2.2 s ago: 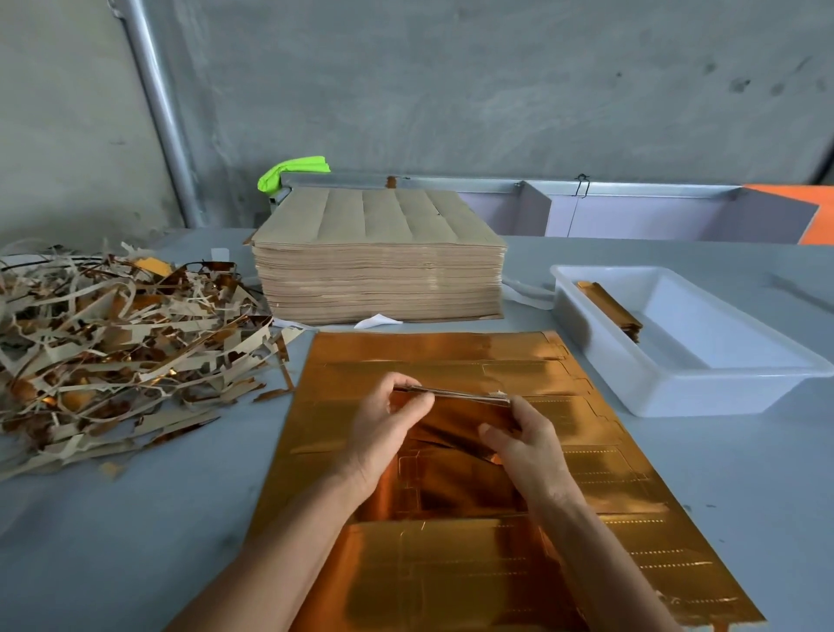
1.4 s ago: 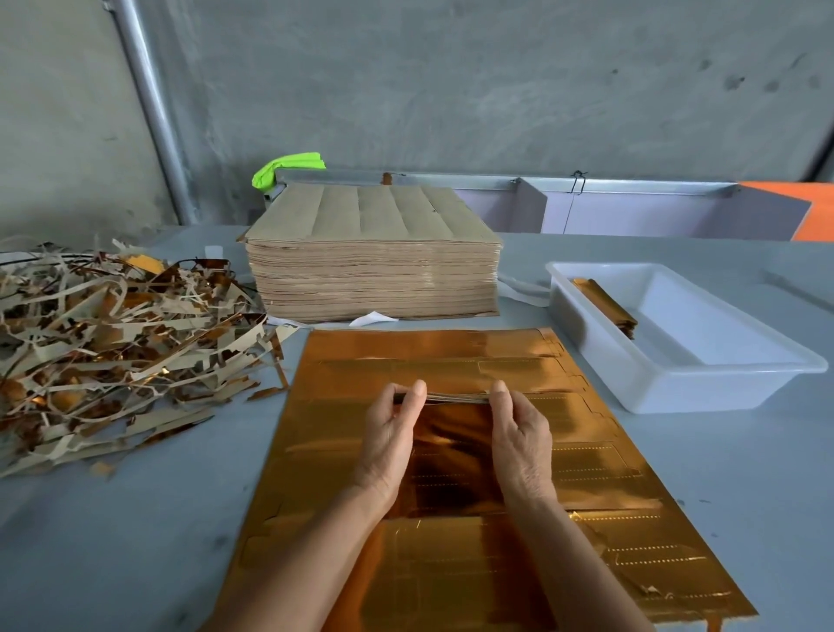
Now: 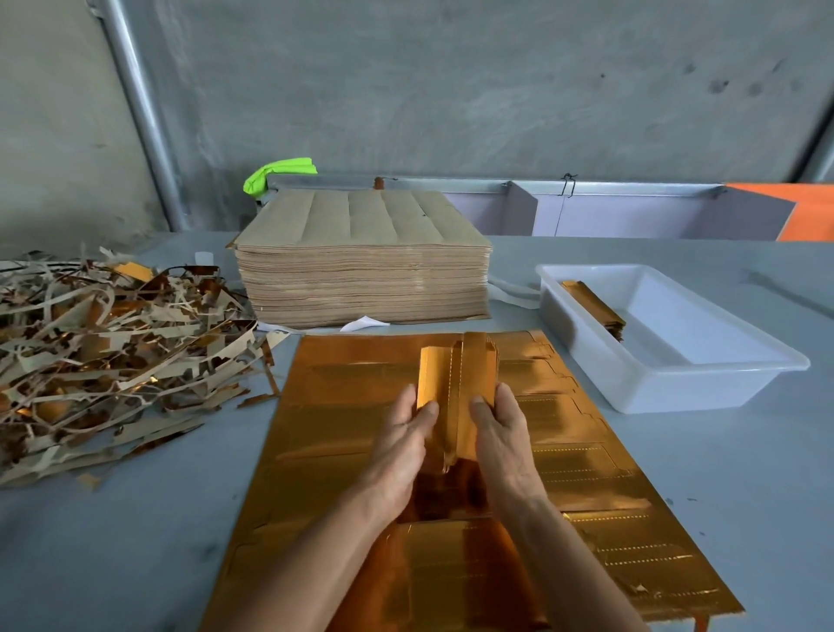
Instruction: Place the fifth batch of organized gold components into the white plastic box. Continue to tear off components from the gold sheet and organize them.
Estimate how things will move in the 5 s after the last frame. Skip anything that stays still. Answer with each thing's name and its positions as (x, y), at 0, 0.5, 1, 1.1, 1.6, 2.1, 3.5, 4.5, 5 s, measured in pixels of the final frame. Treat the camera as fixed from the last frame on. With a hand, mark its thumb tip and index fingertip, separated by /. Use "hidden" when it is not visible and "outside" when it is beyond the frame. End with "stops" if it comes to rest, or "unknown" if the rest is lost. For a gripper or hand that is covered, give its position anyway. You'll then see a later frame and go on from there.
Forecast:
neat stack of gold components: (457, 395) (464, 393) (471, 381) (480, 374) (492, 390) (481, 372) (613, 299) (580, 294) (580, 291)
left hand: (437, 400)/(435, 375) (443, 405)/(452, 392) (445, 392)/(456, 386) (454, 378)/(458, 365) (470, 390)/(490, 376) (463, 380)/(464, 348) (613, 300)/(612, 287) (599, 324)/(587, 316) (603, 321)/(589, 302)
right hand: (476, 391)/(461, 391) (478, 404)/(460, 383) (483, 394)/(468, 378) (489, 382)/(476, 366) (512, 401)/(507, 387) (512, 381)/(507, 378) (646, 309)/(650, 295) (603, 312)/(595, 310) (595, 307)/(592, 310)

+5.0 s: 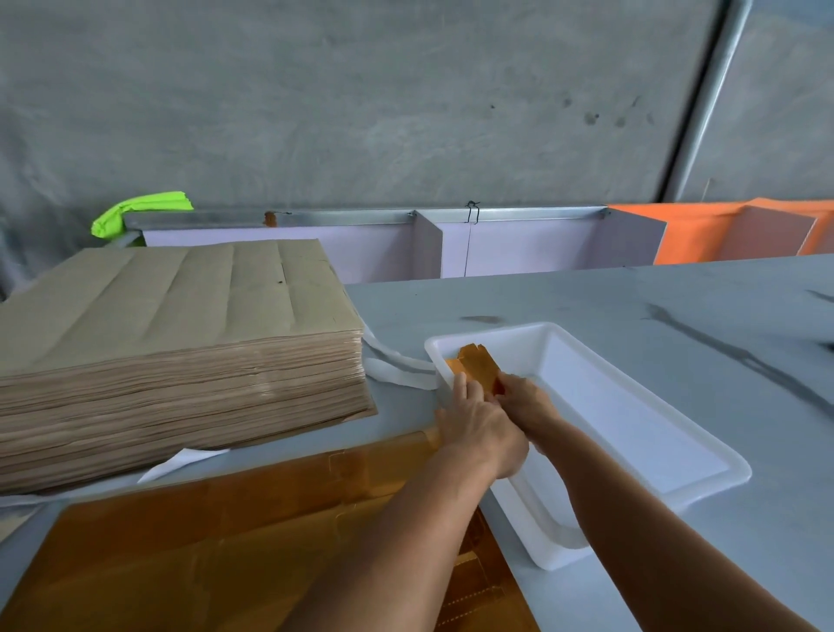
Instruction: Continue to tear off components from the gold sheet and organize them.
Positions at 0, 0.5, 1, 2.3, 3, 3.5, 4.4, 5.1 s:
large die-cut gold sheet: (267, 554) (267, 554) (267, 615) outside outside outside outside outside
left hand: (508, 422)/(490, 389) (413, 567)/(403, 493) outside outside outside outside outside outside
right hand: (497, 396)/(494, 400) (484, 400)/(456, 393) outside outside outside outside outside outside

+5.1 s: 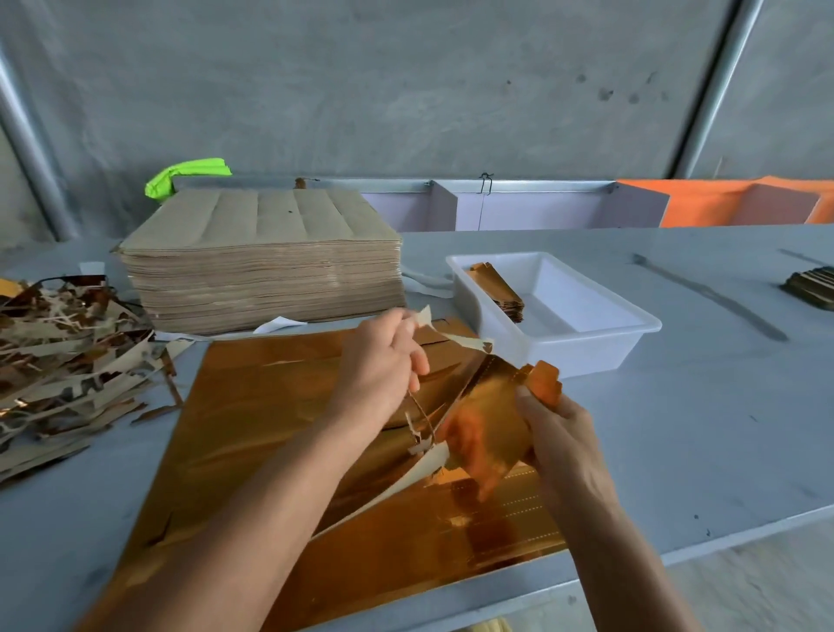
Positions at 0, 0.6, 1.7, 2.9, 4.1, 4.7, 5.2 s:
large die-cut gold sheet: (300, 437) (342, 457) (305, 452) (333, 454) (300, 436) stops
loose bunch of gold components: (495, 424) (462, 425) (552, 417) (445, 417) (598, 380) (543, 440) (522, 416)
left hand: (407, 317)/(428, 319) (430, 309)/(407, 316) (404, 419)/(410, 423) (425, 340)/(414, 360) (414, 386)/(423, 406) (420, 379)/(466, 336) (433, 370)/(428, 379)
right hand: (514, 372)/(509, 385) (466, 387)/(457, 410) (580, 366)/(568, 362) (430, 384)/(425, 383) (641, 365)/(623, 384) (572, 402)/(559, 426) (556, 388)/(538, 396)

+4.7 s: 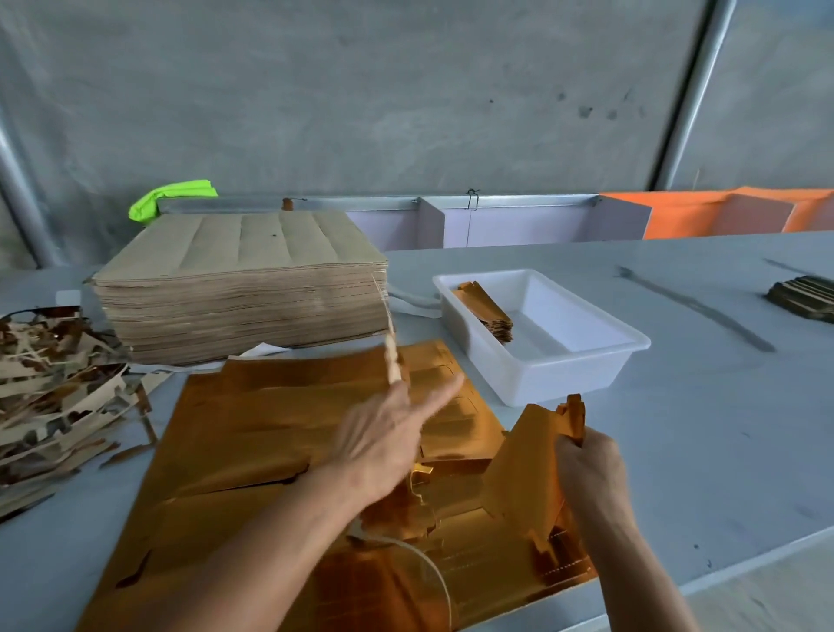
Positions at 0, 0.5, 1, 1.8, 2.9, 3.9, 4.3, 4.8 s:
large die-cut gold sheet: (280, 476) (281, 470) (291, 479) (278, 479) (319, 478) (314, 490) (313, 492) (274, 479)
loose bunch of gold components: (534, 469) (512, 444) (477, 395) (483, 426) (436, 376) (403, 375) (429, 374) (472, 386)
left hand: (406, 409)/(452, 364) (419, 399)/(415, 407) (451, 425)/(454, 424) (410, 420)/(382, 391) (342, 410)/(320, 396) (378, 371)/(369, 373) (355, 367)/(364, 372) (395, 400)/(398, 414)
right hand: (563, 428)/(550, 454) (546, 414)/(528, 423) (479, 375)/(443, 396) (511, 403)/(488, 417) (438, 378)/(440, 364) (400, 379)/(388, 367) (441, 374)/(426, 380) (477, 379)/(465, 387)

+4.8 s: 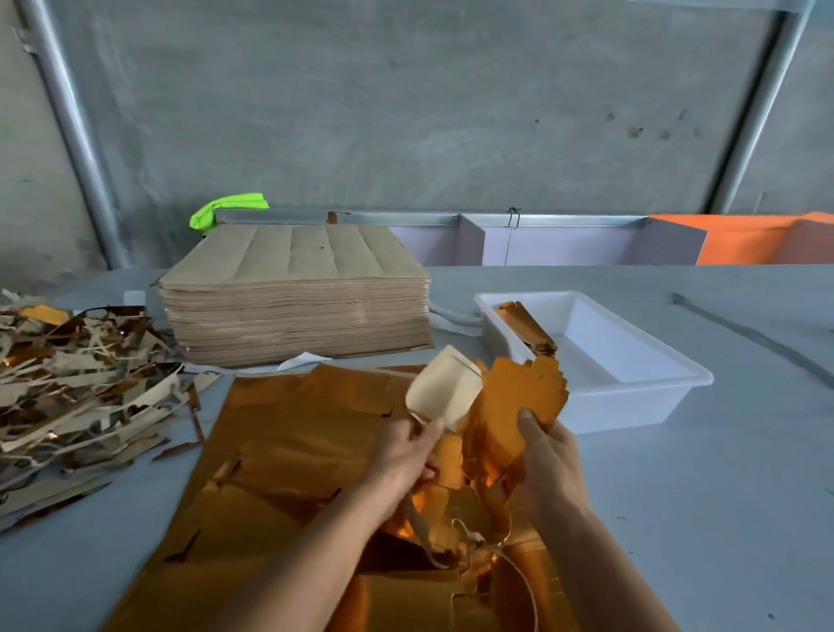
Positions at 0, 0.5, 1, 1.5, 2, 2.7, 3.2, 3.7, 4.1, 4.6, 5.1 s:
large die-cut gold sheet: (313, 489) (309, 462) (311, 480) (316, 489) (319, 489) (323, 481) (335, 481) (349, 480) (361, 480) (371, 480) (362, 490)
loose bunch of gold components: (517, 410) (619, 365) (520, 422) (521, 423) (613, 352) (584, 373) (542, 376) (505, 379) (477, 381) (450, 377) (541, 387)
left hand: (436, 419)/(438, 433) (404, 424)/(424, 444) (418, 418)/(413, 412) (451, 402)/(419, 411) (478, 420)/(436, 408) (495, 416)/(454, 388) unknown
right hand: (523, 404)/(509, 411) (652, 357)/(643, 359) (535, 415)/(517, 427) (536, 405)/(529, 414) (634, 340)/(619, 358) (604, 363)/(585, 372) unknown

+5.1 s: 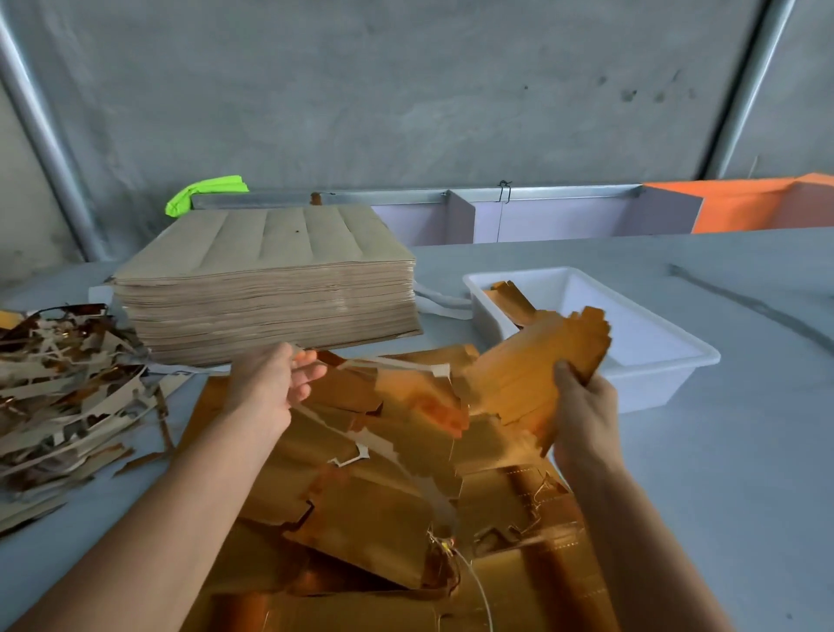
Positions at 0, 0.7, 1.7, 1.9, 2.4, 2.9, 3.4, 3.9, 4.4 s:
large die-cut gold sheet: (345, 495) (314, 563) (245, 534) (266, 544) (269, 552) (287, 565) (298, 575) (282, 554) (273, 544)
loose bunch of gold components: (537, 375) (563, 419) (454, 489) (450, 499) (446, 514) (457, 518) (444, 492) (511, 520) (506, 515)
left hand: (291, 349)/(297, 347) (443, 457)/(444, 398) (357, 346)/(394, 380) (400, 375)/(443, 416) (378, 374)/(410, 402) (423, 548)/(406, 521) (402, 463)/(379, 494) (322, 451)/(345, 445) (400, 621)/(406, 556)
right hand: (560, 360)/(547, 366) (590, 398)/(580, 398) (466, 465)/(435, 494) (439, 469)/(399, 486) (436, 489)/(427, 519) (464, 479)/(460, 486) (422, 508)/(411, 528) (511, 502)/(517, 509) (516, 497)/(509, 518)

